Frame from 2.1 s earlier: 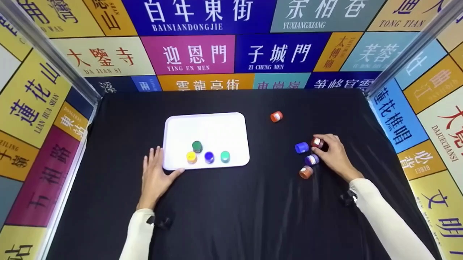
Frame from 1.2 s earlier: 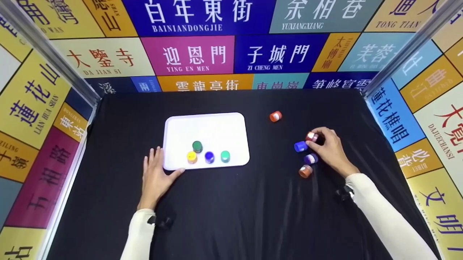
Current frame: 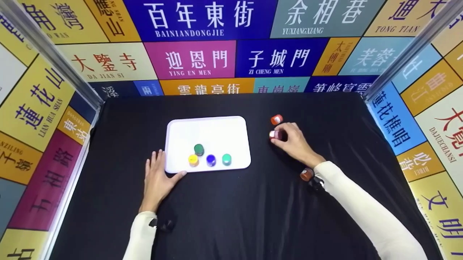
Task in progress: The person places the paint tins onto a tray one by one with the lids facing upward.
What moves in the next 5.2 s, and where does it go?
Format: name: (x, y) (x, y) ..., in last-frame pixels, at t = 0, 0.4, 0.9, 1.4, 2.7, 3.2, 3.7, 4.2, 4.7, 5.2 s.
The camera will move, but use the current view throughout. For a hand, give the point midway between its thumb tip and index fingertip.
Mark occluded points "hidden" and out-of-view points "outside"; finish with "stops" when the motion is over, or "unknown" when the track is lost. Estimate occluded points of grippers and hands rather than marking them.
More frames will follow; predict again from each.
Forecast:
dark red paint tin: (276, 135) (266, 136) (257, 140) (246, 141) (215, 146) stops
right hand: (278, 133) (268, 135) (260, 137) (247, 139) (216, 144) (215, 145) (235, 136) (254, 133) (271, 135) (286, 142)

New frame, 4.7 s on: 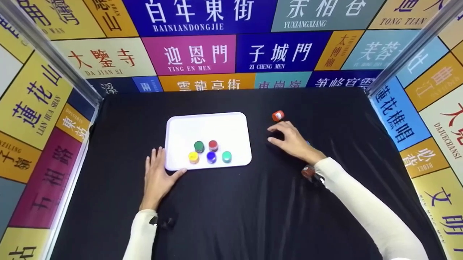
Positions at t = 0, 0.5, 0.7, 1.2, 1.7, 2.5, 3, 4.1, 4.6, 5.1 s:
blue paint tin: (303, 146) (303, 146) (303, 146) (304, 146) (306, 147) (306, 146) (300, 144) (266, 142) (255, 142) (244, 141)
right hand: (272, 132) (287, 139) (293, 140) (301, 143) (306, 144) (308, 143) (302, 141) (268, 139) (258, 139) (246, 139)

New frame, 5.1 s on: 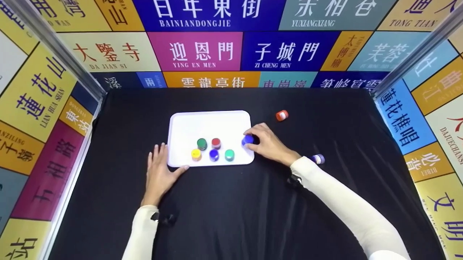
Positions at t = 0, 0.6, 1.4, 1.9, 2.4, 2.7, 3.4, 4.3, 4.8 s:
blue paint tin: (247, 140) (236, 143) stops
right hand: (250, 137) (237, 140) (246, 139) (264, 138) (285, 144) (296, 147) (316, 153) (323, 157) (323, 156)

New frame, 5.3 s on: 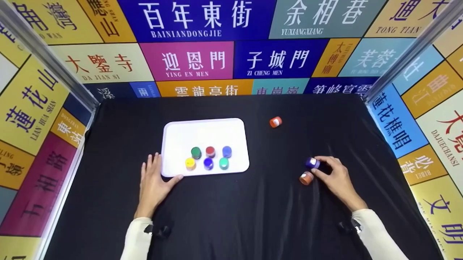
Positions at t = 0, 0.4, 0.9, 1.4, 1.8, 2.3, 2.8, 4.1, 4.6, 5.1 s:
dark purple paint tin: (313, 163) (314, 161) (306, 155) (290, 149) (276, 147) (256, 144) (238, 141) (209, 139) (204, 141) (204, 141)
right hand: (318, 161) (318, 158) (311, 152) (294, 146) (280, 144) (260, 140) (242, 138) (211, 136) (207, 138) (219, 134)

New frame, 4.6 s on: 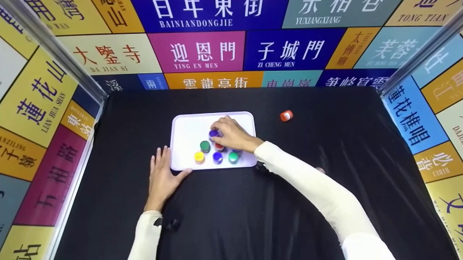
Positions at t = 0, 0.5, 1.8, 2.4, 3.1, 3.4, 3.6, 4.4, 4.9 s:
bright orange paint tin: (287, 116) (287, 116) (287, 116) (287, 117) (288, 118) (290, 117) (290, 117) (278, 120) (266, 126)
right hand: (216, 131) (228, 127) (280, 116) (290, 114) (292, 117) (293, 115) (293, 114) (282, 117) (269, 121)

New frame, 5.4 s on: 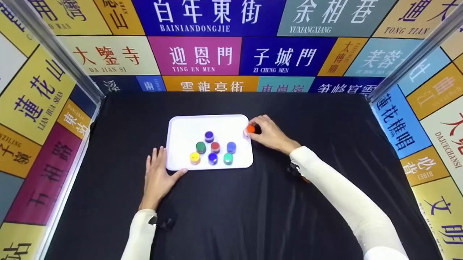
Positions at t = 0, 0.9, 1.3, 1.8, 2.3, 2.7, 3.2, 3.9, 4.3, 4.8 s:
bright orange paint tin: (249, 131) (228, 133) (221, 135) stops
right hand: (252, 127) (231, 130) (225, 132) (223, 135) (228, 134) (240, 134) (256, 138) (275, 144) (281, 152) (290, 158)

